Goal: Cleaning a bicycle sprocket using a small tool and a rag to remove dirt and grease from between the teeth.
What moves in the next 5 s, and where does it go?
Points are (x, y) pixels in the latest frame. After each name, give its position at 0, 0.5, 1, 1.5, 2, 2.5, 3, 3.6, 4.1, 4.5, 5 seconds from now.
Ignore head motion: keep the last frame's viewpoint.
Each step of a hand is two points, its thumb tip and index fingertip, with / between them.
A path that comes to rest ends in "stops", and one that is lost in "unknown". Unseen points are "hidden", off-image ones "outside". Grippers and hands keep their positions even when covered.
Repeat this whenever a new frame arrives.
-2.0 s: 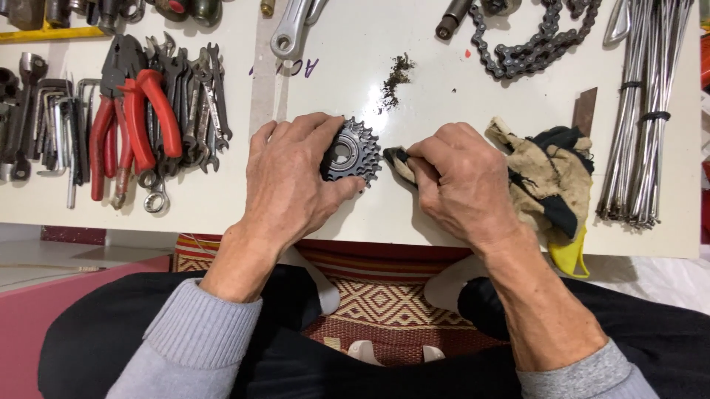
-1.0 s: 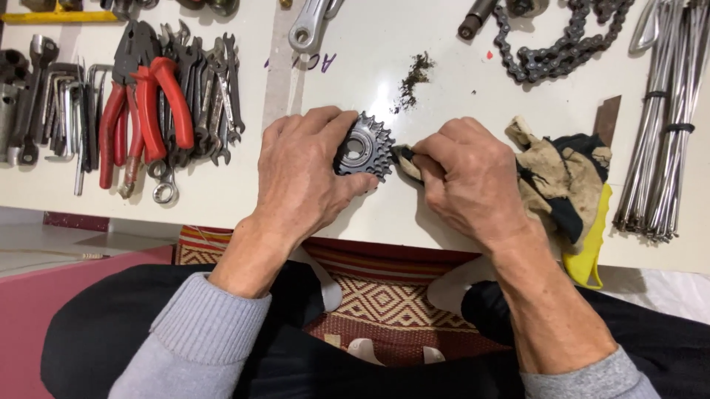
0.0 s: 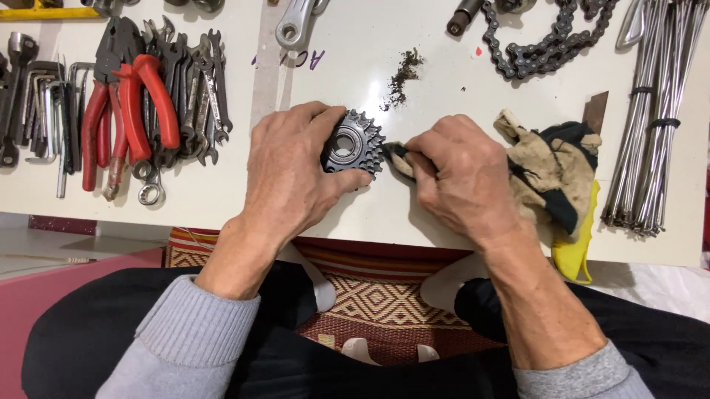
left hand: (370, 189)/(344, 113) (366, 184)/(347, 117) (369, 186)/(350, 116) (368, 180)/(350, 113) (362, 180)/(350, 111) (362, 184)/(352, 116) (367, 185)/(355, 116) (369, 184)/(358, 116) (368, 184)/(358, 115) (361, 184)/(354, 118) (363, 185)/(355, 120)
right hand: (419, 153)/(416, 155) (415, 151)/(411, 156) (425, 158)/(419, 160) (415, 150)/(413, 152) (417, 151)/(412, 152) (422, 156)/(417, 156) (421, 151)/(415, 151) (431, 158)/(424, 156) (392, 179)/(409, 153) (421, 160)/(413, 155) (421, 157)/(409, 157)

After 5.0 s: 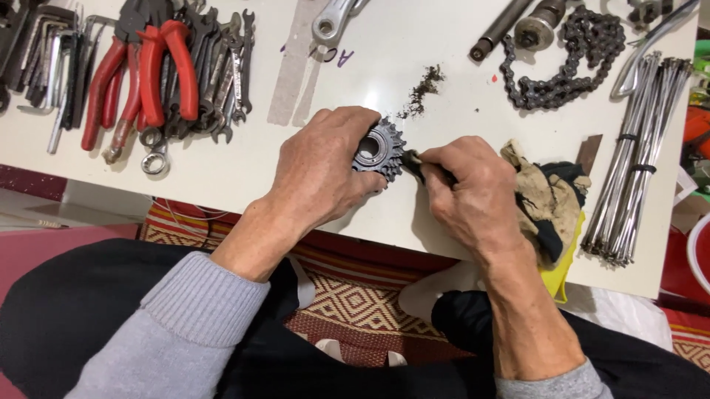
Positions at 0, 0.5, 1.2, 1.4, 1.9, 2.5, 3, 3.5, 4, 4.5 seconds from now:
dirty beige and black glove rag: (535, 199) (543, 201) (540, 200) (541, 201) (545, 203) (541, 203) (543, 201) (546, 203) (551, 203) (545, 199)
left hand: (373, 186)/(375, 123) (373, 188)/(379, 122) (372, 188)/(378, 124) (372, 188)/(379, 123) (373, 188)/(381, 125) (375, 193)/(381, 126) (406, 183)/(372, 121) (395, 183)/(377, 124) stops
right hand: (432, 168)/(422, 166) (437, 165)/(429, 160) (438, 163)/(427, 162) (438, 166)/(427, 165) (440, 171)/(427, 169) (441, 169)/(428, 168) (441, 157)/(433, 150) (444, 159)/(433, 153) (449, 162)/(436, 157) (438, 154)/(429, 154)

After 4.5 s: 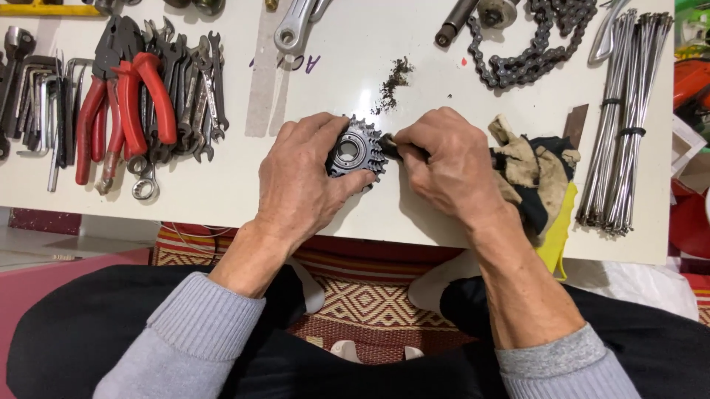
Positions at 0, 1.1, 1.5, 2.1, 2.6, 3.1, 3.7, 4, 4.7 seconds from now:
left hand: (368, 179)/(347, 120) (368, 175)/(343, 118) (365, 178)/(343, 119) (355, 181)/(341, 111) (367, 180)/(338, 118) (357, 180)/(335, 106) stops

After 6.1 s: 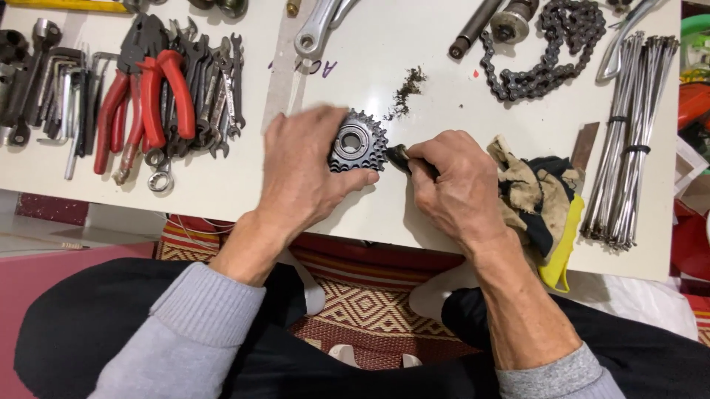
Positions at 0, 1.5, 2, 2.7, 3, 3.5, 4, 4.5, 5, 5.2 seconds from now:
dirty beige and black glove rag: (524, 194) (529, 195) (516, 200) (524, 200) (511, 201) (507, 203) (509, 204) (522, 201) (516, 200) (521, 199)

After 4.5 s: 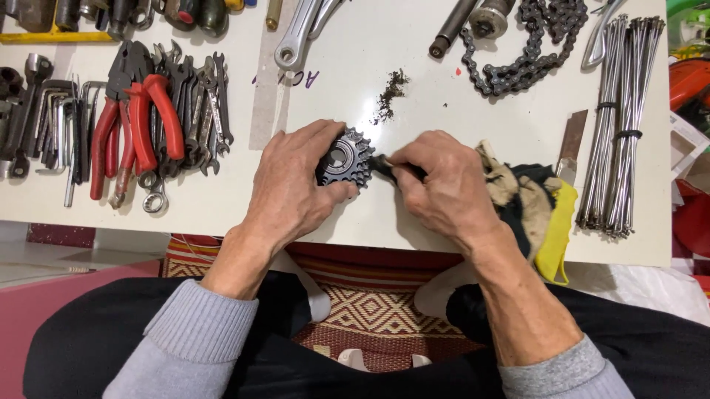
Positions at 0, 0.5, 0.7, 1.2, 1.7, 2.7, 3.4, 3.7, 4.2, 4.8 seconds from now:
metal bicycle sprocket: (343, 158) (344, 153) (345, 154) (343, 154) (344, 157) (339, 157) (310, 140) (311, 136) (304, 132) (303, 127)
dirty beige and black glove rag: (513, 198) (506, 198) (512, 197) (507, 197) (509, 197) (526, 202) (536, 201) (522, 198) (495, 205) (473, 204)
left hand: (352, 196)/(341, 128) (365, 191)/(335, 124) (363, 191)/(335, 125) (357, 193)/(337, 126) (355, 196)/(339, 129) (351, 194)/(331, 126) (316, 137)/(295, 127) (290, 118)/(298, 139) (286, 117)/(294, 137) (287, 113)/(299, 128)
right hand: (402, 165)/(393, 162) (398, 157)/(386, 156) (402, 159)/(393, 159) (401, 153)/(392, 152) (402, 154)/(392, 156) (422, 160)/(413, 152) (430, 157)/(420, 146) (405, 194)/(393, 188) (382, 187)/(371, 185) (364, 195)/(356, 197)

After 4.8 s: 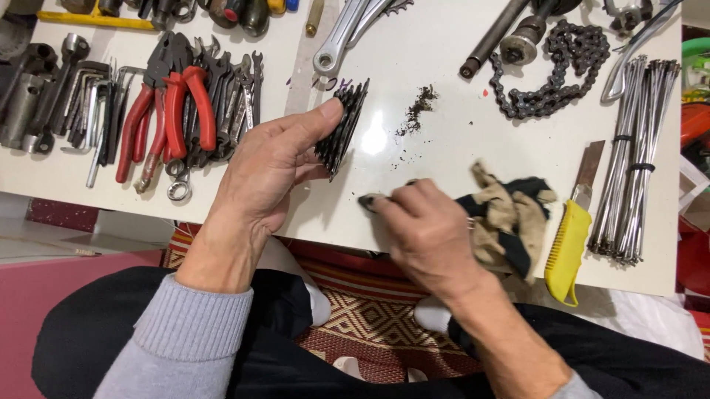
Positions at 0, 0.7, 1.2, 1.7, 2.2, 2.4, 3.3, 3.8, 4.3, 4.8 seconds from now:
metal bicycle sprocket: (343, 127) (345, 133) (369, 154) (362, 162) (362, 165) stops
dirty beige and black glove rag: (498, 219) (528, 204) (556, 209) (536, 210) (522, 214) (526, 212) (525, 215) (520, 216) (534, 218) (523, 220)
left hand: (334, 113)/(336, 129) (330, 120)/(335, 136) (384, 158)/(351, 137) (381, 190)/(346, 137) (382, 199)/(348, 140) (380, 197)/(349, 139) (377, 197)/(350, 142) (377, 196)/(350, 142) (371, 199)/(354, 142) (375, 200)/(356, 136)
right hand: (388, 201)/(380, 202) (430, 161)/(421, 164) (448, 176)/(445, 163) (429, 186)/(421, 178) (417, 185)/(412, 186) (417, 183)/(410, 186) (417, 180)/(412, 181) (416, 179)/(409, 178) (426, 181)/(419, 180) (419, 179)/(411, 180)

